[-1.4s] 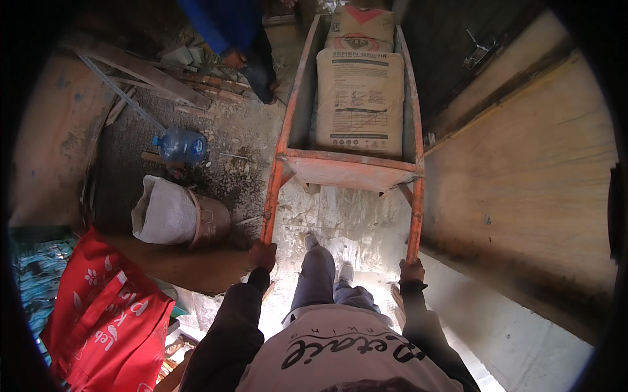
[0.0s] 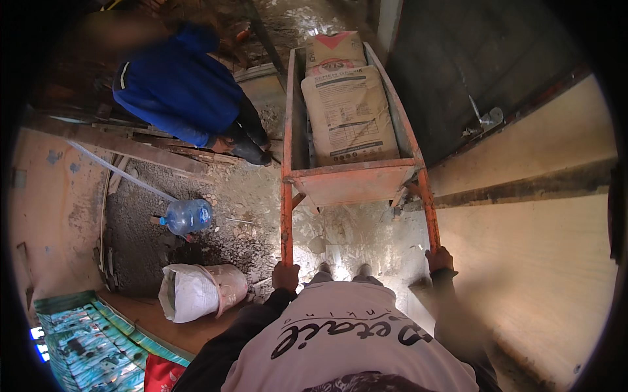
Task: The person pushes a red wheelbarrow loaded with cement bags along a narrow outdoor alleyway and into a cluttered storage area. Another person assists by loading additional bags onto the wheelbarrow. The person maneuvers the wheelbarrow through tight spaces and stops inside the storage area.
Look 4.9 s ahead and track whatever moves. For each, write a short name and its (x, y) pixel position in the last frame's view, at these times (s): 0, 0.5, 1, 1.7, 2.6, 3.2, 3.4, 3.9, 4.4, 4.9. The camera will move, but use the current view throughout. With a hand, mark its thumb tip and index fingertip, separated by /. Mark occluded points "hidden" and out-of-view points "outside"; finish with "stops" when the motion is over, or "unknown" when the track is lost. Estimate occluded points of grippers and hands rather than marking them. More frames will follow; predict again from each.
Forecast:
red wheelbarrow with cement bags: (348, 142) (350, 139) (351, 137) (350, 137) (352, 140) (339, 140) (343, 140) (360, 147) (344, 164) (343, 169)
left hand: (296, 267)/(287, 269) (292, 270)/(284, 273) (295, 270)/(287, 272) (288, 263)/(281, 267) (294, 269)/(286, 272) (272, 212)/(271, 212) (261, 188)/(266, 184) (253, 180)/(259, 174) (248, 187)/(261, 176) (322, 299)/(322, 302)
right hand: (427, 252)/(436, 253) (431, 257)/(440, 259) (429, 257)/(438, 259) (428, 253)/(438, 257) (435, 257)/(443, 258) (458, 192)/(464, 196) (455, 168)/(462, 177) (451, 170)/(462, 171) (447, 161)/(457, 151) (445, 141)/(436, 135)

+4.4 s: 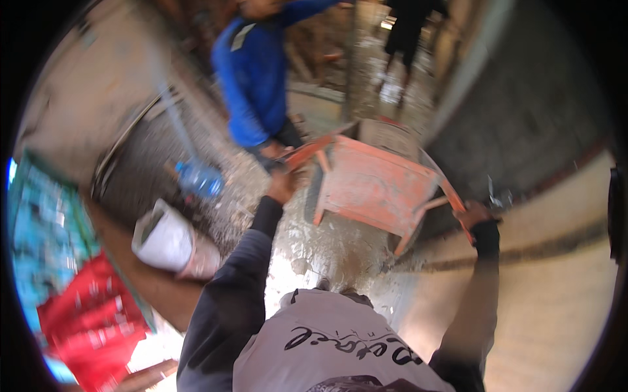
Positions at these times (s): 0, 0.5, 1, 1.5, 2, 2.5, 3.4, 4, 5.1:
red wheelbarrow with cement bags: (376, 179) (367, 191) (367, 191) (387, 192) (354, 170) (362, 178) (370, 174) stops
left hand: (291, 160)/(304, 160) (284, 311)/(282, 315) (296, 306)/(295, 302) (242, 316)/(250, 287) (164, 370)/(166, 346) (186, 340)/(200, 298) (285, 298)/(278, 293) (282, 284)/(280, 285) (125, 202)/(85, 161)
right hand: (454, 212)/(464, 209) (458, 196)/(452, 192) (453, 183)/(447, 184) (477, 203)/(475, 197) (488, 206)/(489, 198) (489, 206)/(491, 199) (487, 214)/(481, 214) (490, 218)/(483, 217) (493, 217)/(487, 217)

